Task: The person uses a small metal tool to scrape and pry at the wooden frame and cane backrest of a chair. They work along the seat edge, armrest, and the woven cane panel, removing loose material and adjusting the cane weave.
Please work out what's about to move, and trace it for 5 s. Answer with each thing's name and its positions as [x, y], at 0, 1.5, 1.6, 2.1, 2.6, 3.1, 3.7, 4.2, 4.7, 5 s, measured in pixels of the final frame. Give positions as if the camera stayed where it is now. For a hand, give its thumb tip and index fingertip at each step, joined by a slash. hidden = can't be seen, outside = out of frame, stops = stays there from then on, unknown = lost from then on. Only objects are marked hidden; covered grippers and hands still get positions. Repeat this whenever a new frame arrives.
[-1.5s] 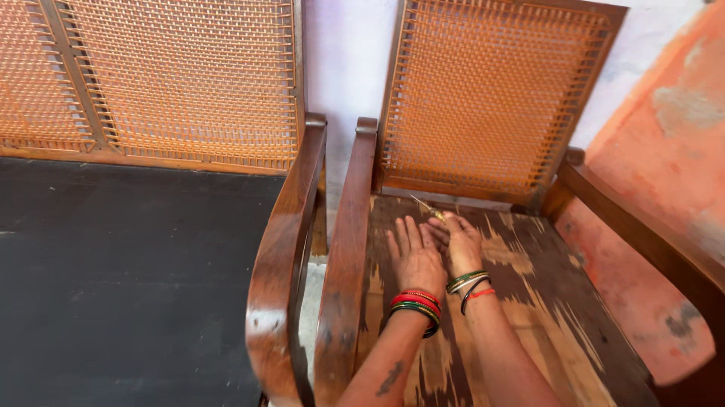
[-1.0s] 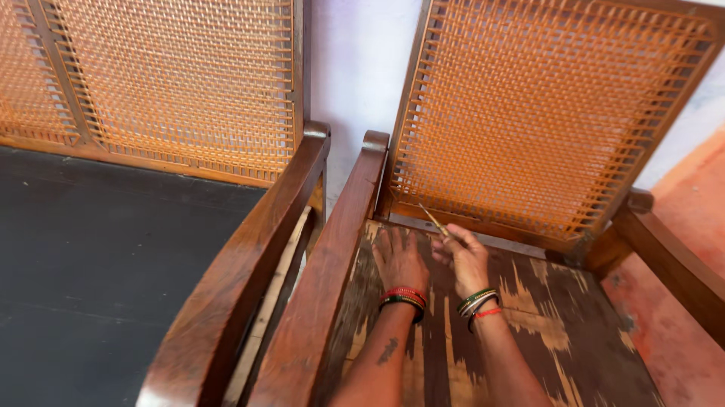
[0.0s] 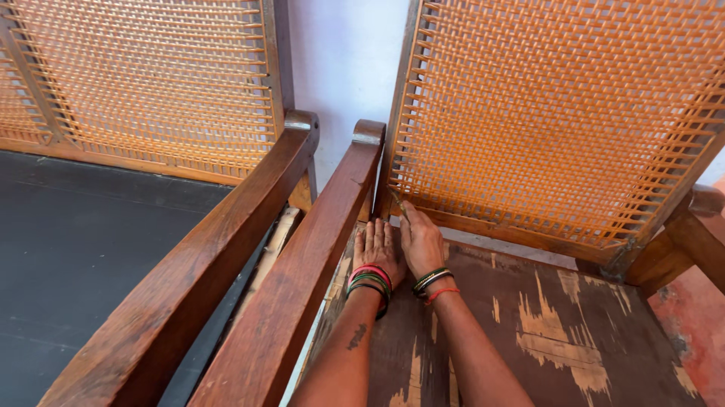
small brass-handled metal tool: [400, 203] [402, 197] [397, 199] [395, 195] [400, 202] hidden hidden hidden [381, 201] [389, 206]
left hand: [402, 255]/[383, 222] [389, 256]/[365, 232] stops
right hand: [403, 217]/[406, 200] [402, 206]/[409, 203] [400, 211]/[407, 205] [398, 199]/[405, 197] [404, 192]/[409, 198] [393, 192]/[395, 201] [392, 193]/[393, 198] [398, 201]/[400, 191] [391, 206]/[391, 195] [390, 193]/[397, 194]

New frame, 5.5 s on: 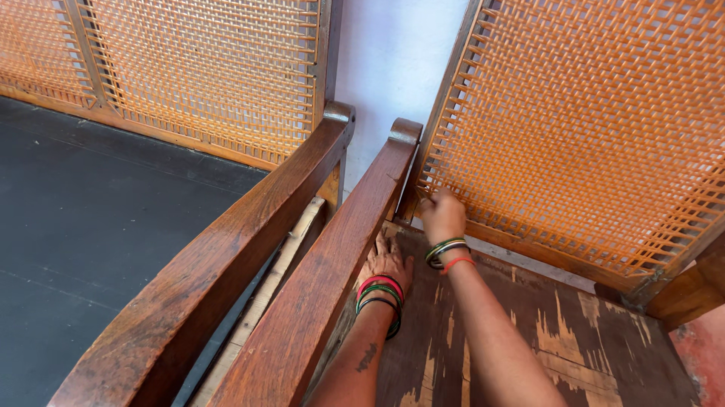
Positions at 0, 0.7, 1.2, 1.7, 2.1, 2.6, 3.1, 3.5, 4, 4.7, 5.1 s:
small brass-handled metal tool: [426, 197] [424, 201] [426, 200] [428, 199] [429, 198] [450, 215] [469, 204] [472, 175] [436, 105] [437, 65] [448, 54]
left hand: [411, 257]/[389, 234] [411, 257]/[390, 234] [411, 258]/[389, 234] [411, 258]/[389, 235] [411, 257]/[389, 234] [415, 259]/[394, 234] [463, 216]/[458, 204] [473, 163]/[458, 164] [440, 123]/[436, 128] [430, 75]/[433, 64] [442, 60]/[440, 54]
right hand: [426, 197]/[435, 196] [427, 197]/[425, 203] [424, 202]/[426, 196] [426, 211]/[432, 198] [426, 197]/[428, 204] [446, 216]/[447, 211] [470, 206]/[465, 194] [476, 178]/[493, 163] [453, 144]/[465, 123] [484, 98]/[504, 50] [490, 90]/[508, 38]

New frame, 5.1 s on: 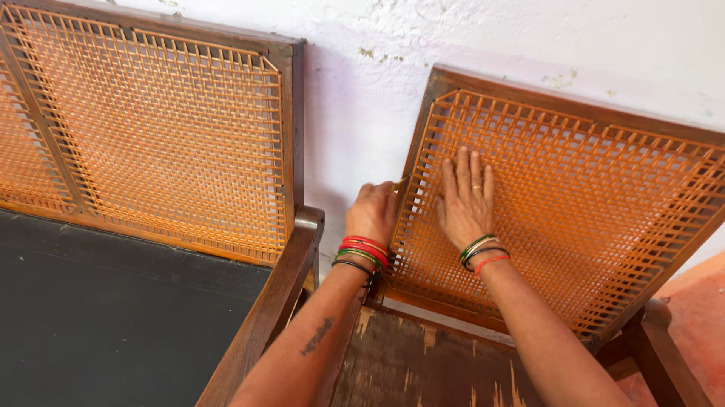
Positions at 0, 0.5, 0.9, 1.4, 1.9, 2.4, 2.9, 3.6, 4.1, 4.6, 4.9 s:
left hand: [392, 191]/[390, 182] [396, 199]/[395, 186] [390, 187]/[391, 178] [390, 190]/[392, 180] [388, 192]/[392, 180] [405, 203]/[400, 189] [393, 187]/[390, 188] [398, 196]/[395, 188] [385, 202]/[396, 183] [392, 184]/[390, 184] [388, 196]/[387, 180]
right hand: [439, 199]/[450, 159] [442, 191]/[448, 152] [440, 189]/[435, 153] [415, 186]/[425, 169] [427, 178]/[425, 149] [433, 181]/[413, 158] [424, 185]/[418, 157] [424, 195]/[432, 165] stops

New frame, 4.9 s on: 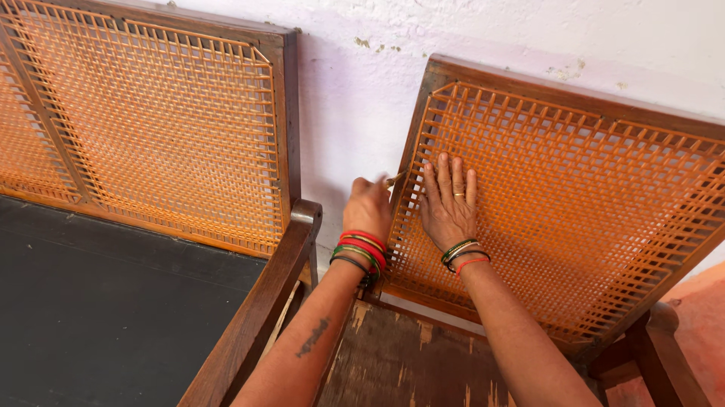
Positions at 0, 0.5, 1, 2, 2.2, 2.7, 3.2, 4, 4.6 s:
small brass-handled metal tool: [392, 181] [398, 178] [397, 179] [385, 190] [392, 184] [394, 184] [394, 144] [415, 97] hidden
left hand: [386, 194]/[385, 178] [382, 197]/[385, 181] [387, 189]/[384, 182] [378, 181]/[389, 195] [390, 183]/[383, 191] [388, 184]/[394, 195] [384, 156]/[383, 150] [394, 123]/[407, 101] [414, 120]/[409, 113]
right hand: [423, 197]/[429, 164] [424, 197]/[430, 163] [423, 197]/[429, 163] [421, 196]/[428, 163] [423, 196]/[428, 163] [422, 197]/[428, 163] [426, 199]/[428, 164] [440, 155]/[472, 102] [438, 154]/[471, 101]

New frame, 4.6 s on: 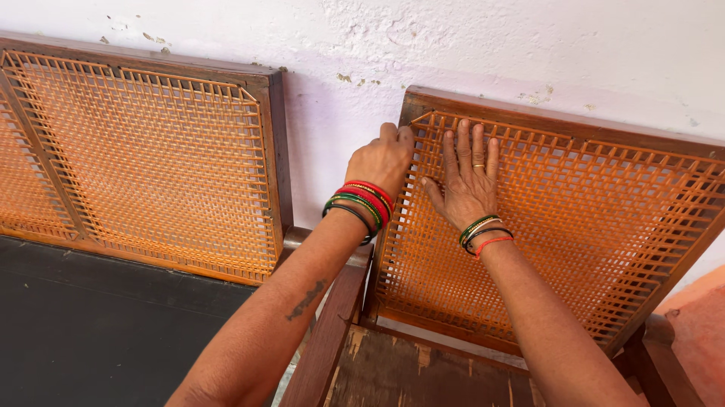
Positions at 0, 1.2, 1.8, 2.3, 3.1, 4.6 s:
small brass-handled metal tool: hidden [404, 127] [402, 129] [400, 130] [394, 134] [473, 134]
left hand: [398, 151]/[393, 144] [386, 151]/[389, 136] [387, 152]/[393, 135] [381, 147]/[385, 136] [369, 163]/[375, 143] [420, 190]/[419, 144]
right hand: [424, 181]/[451, 131] [425, 180]/[453, 132] [425, 180]/[453, 130] [424, 180]/[454, 131] [423, 181]/[452, 132] [472, 140]/[479, 128]

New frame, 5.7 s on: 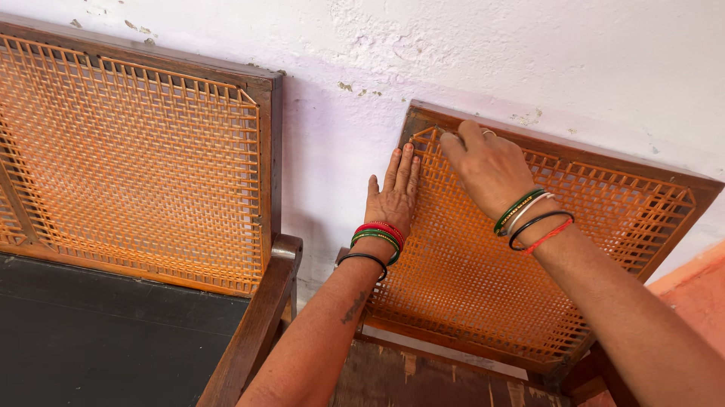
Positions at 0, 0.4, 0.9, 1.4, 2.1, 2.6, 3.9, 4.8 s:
small brass-handled metal tool: [450, 133] [458, 126] [453, 130] [450, 130] [446, 131] [434, 140] [461, 127] [444, 124]
right hand: [462, 156]/[454, 141] [448, 123]/[457, 128] [445, 125]/[475, 143] [452, 145]/[445, 140] [431, 133]/[448, 125] [420, 140]/[431, 128] [452, 132]/[463, 113] [436, 130]/[434, 112]

